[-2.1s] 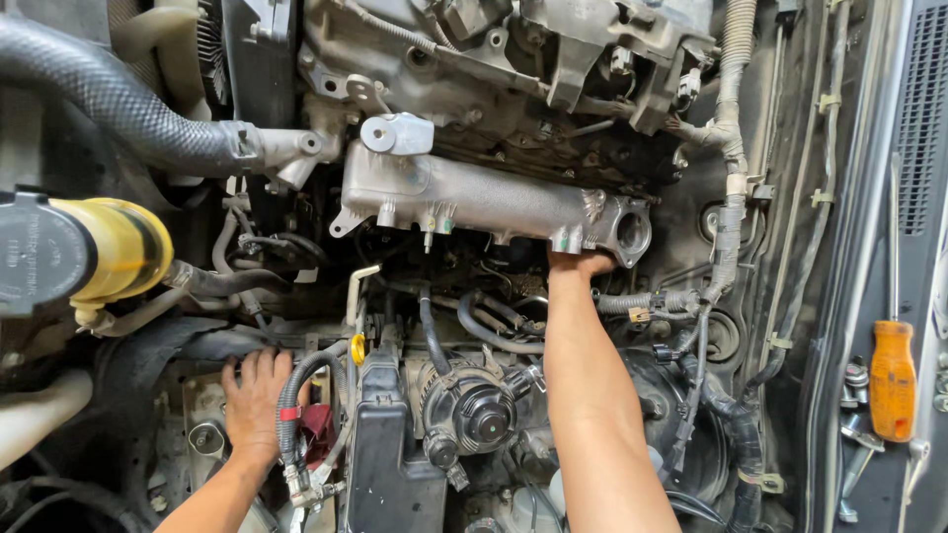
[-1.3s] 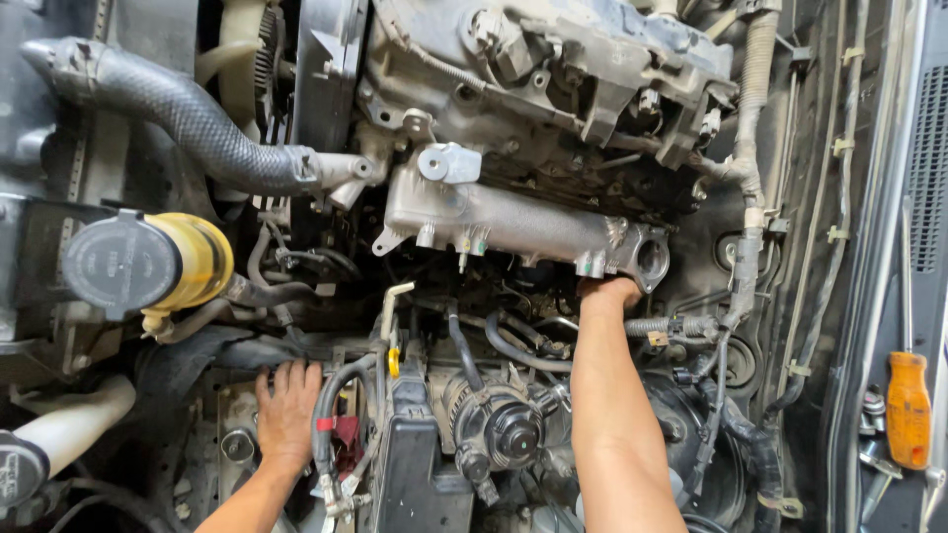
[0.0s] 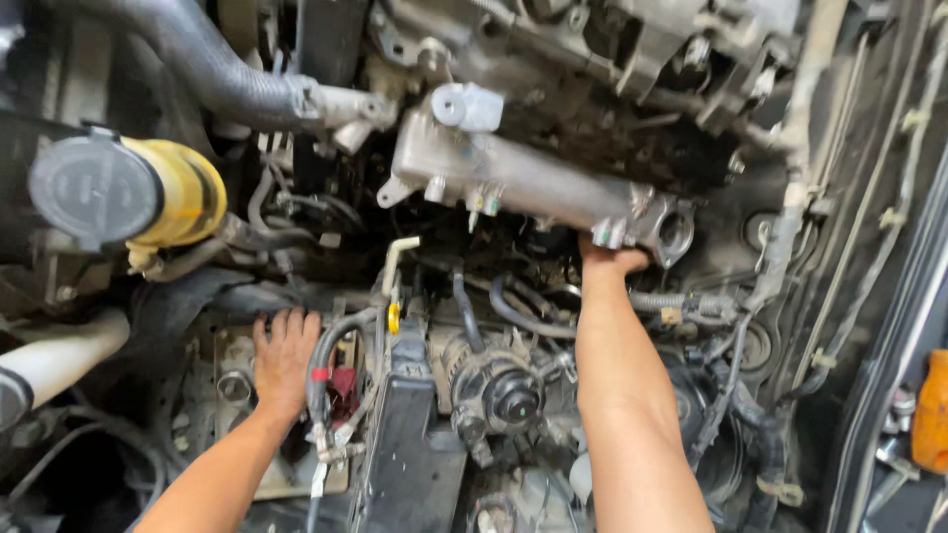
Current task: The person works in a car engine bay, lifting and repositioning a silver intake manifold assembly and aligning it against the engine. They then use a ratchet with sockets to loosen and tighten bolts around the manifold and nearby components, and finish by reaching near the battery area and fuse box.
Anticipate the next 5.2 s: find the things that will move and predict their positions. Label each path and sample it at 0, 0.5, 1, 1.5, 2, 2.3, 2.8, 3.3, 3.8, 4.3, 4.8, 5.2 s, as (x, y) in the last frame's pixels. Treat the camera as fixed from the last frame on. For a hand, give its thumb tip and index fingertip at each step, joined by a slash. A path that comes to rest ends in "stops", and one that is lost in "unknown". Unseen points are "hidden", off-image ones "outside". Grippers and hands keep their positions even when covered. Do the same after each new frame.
silver intake manifold: (536, 187) (526, 177) (544, 182) (545, 183) (552, 185) (547, 184) (551, 187) (552, 188) (552, 187) (551, 185) (547, 170) (532, 164)
left hand: (327, 345)/(314, 319) (309, 307)/(298, 287) (528, 223)/(564, 173) (523, 216)/(539, 149) (532, 219)/(545, 157) (522, 219)/(536, 152) (528, 218)/(545, 151) (527, 216)/(547, 152) (531, 216)/(544, 151) (533, 213)/(543, 148) (529, 207)/(547, 154) (518, 182)/(504, 176)
right hand: (655, 244)/(633, 198) (639, 252)/(619, 204) (650, 228)/(638, 189) (637, 234)/(617, 187) (618, 229)/(601, 186) (611, 225)/(586, 184) (607, 221)/(585, 185) (591, 215)/(571, 181) (578, 229)/(559, 177) (579, 191)/(549, 157) (552, 228)/(605, 205) (558, 219)/(602, 191)

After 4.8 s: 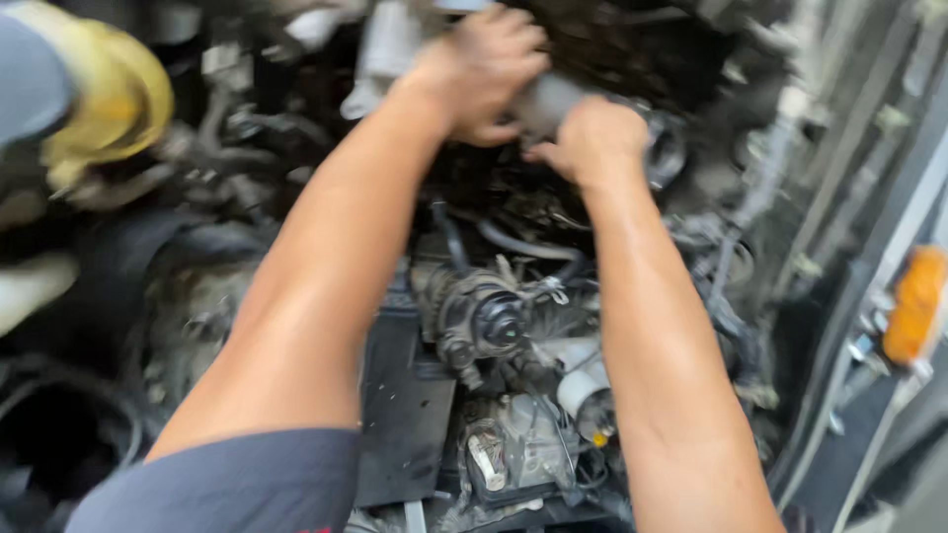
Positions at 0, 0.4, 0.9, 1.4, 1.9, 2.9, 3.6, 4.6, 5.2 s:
silver intake manifold: (526, 92) (509, 88) (514, 91) (516, 88) (517, 89) (539, 80) (536, 87) (548, 73) (545, 73)
left hand: (508, 133)/(526, 71) (496, 100)/(481, 94) (366, 117)/(414, 83) (368, 66)/(399, 30) (370, 74)/(406, 36) (374, 68)/(405, 18) (354, 76)/(416, 23) (366, 68)/outside (365, 71)/(423, 8)
right hand: (532, 159)/(587, 133) (538, 150)/(584, 118) (541, 148)/(587, 117) (544, 151)/(594, 119) (552, 152)/(597, 122) (579, 150)/(625, 123) (575, 152)/(620, 127) (593, 142)/(644, 120) (579, 146)/(633, 121)

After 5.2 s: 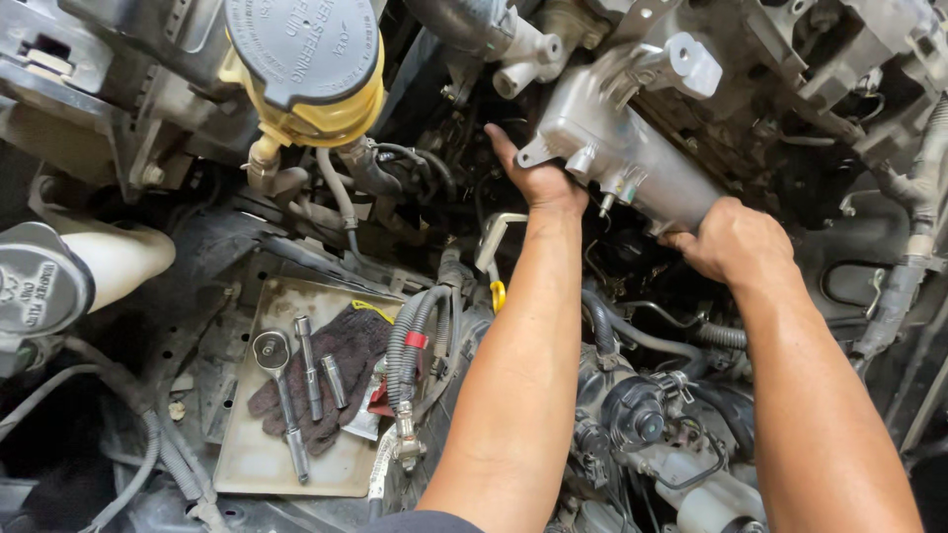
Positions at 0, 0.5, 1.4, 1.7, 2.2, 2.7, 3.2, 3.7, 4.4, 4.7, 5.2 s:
left hand: (487, 128)/(551, 89) (491, 120)/(545, 73) (506, 124)/(557, 98) (494, 121)/(545, 95) (495, 127)/(553, 105) (507, 123)/(557, 99) (526, 143)/(577, 134) (539, 143)/(591, 138) (545, 151)/(602, 146) stops

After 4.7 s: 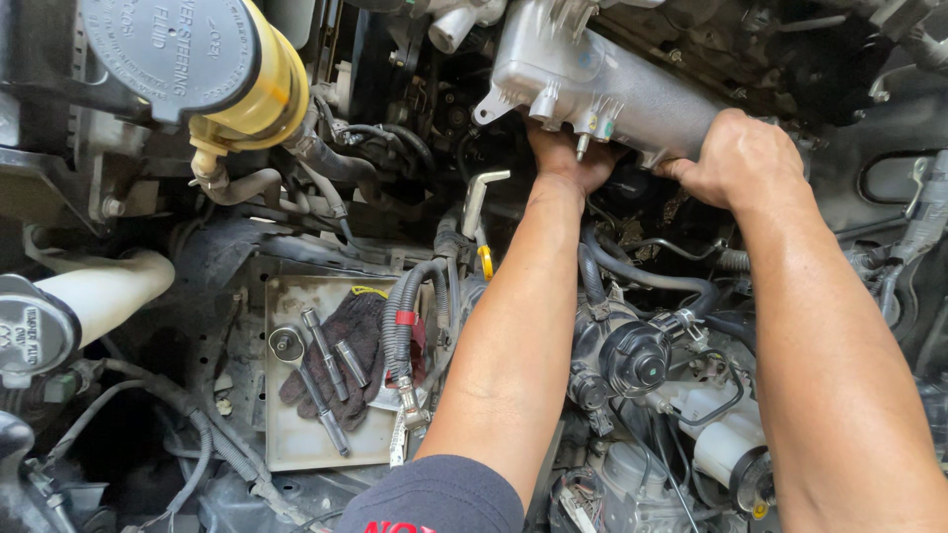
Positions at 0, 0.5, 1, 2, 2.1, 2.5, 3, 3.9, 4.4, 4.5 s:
silver intake manifold: (640, 98) (641, 98) (639, 98) (579, 114) (589, 115) (596, 115) (585, 117) (600, 116) (609, 126) (605, 127)
left hand: (529, 92)/(592, 70) (534, 89)/(595, 70) (598, 93)/(608, 88) (559, 82)/(568, 72) (560, 88)/(570, 78) (570, 88)/(579, 79) (575, 87)/(578, 76) (623, 105)/(623, 104) (592, 88)/(631, 91) (589, 92)/(618, 97)

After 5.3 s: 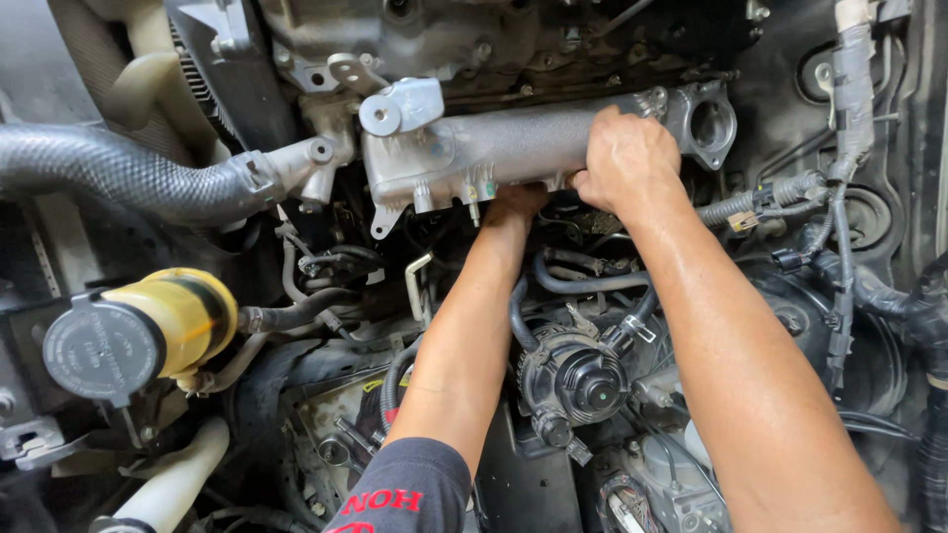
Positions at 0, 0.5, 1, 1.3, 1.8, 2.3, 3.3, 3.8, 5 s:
silver intake manifold: (533, 144) (534, 148) (541, 143) (536, 141) (528, 143) (529, 132) (537, 121) (530, 121) (527, 125)
left hand: (561, 168)/(551, 151) (549, 155)/(544, 134) (499, 252)/(508, 236) (537, 374)/(497, 332) (527, 374)/(494, 354) (526, 367)/(490, 351) (513, 363)/(482, 364) stops
right hand: (576, 181)/(618, 134) (630, 171)/(613, 170) (627, 155)/(584, 127) (637, 139)/(580, 123) (630, 143)/(581, 126) (682, 165)/(645, 136) (679, 132)/(642, 102) (682, 132)/(640, 102) (681, 129)/(647, 97)

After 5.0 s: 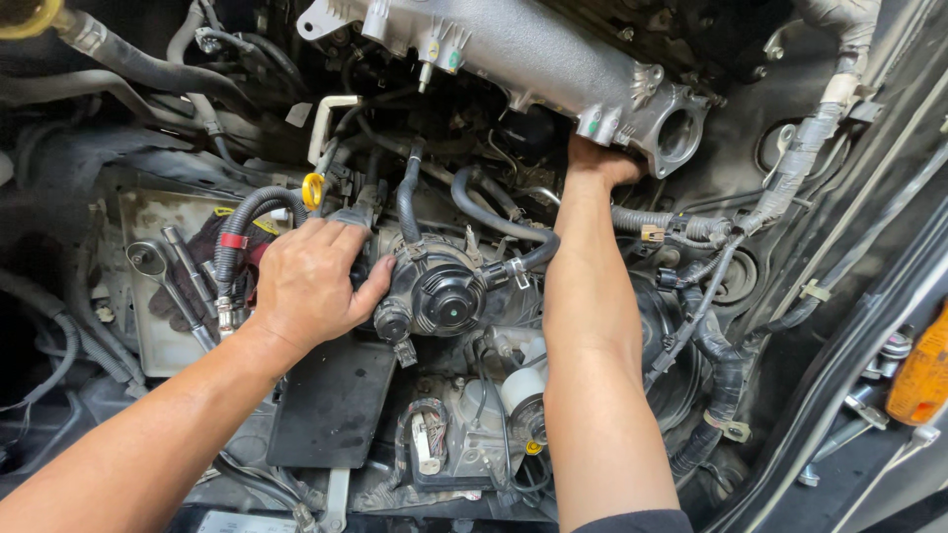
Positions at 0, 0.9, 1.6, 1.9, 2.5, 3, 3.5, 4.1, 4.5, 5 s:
silver intake manifold: (530, 55) (530, 53) (531, 53) (532, 51) (565, 60) (559, 53) (533, 51) (526, 52) (525, 50) (553, 52)
metal extension bar with socket: (191, 271) (191, 271) (191, 271) (191, 271) (191, 271) (191, 271) (182, 288) (511, 192) (485, 221) (130, 345)
left hand: (389, 260)/(362, 240) (388, 260)/(362, 239) (388, 260)/(360, 241) (389, 260)/(362, 240) (396, 258)/(367, 235) (179, 259)/(160, 254) (194, 271)/(178, 280) (484, 212)/(489, 187) (485, 236)/(484, 206) (165, 323)/(171, 332)
right hand: (655, 144)/(645, 97) (655, 135)/(644, 93) (654, 140)/(639, 95) (658, 138)/(639, 92) (661, 124)/(644, 111) (664, 136)/(648, 91) (653, 142)/(640, 99) (653, 141)/(641, 96) (652, 139)/(639, 96) (662, 138)/(642, 88)

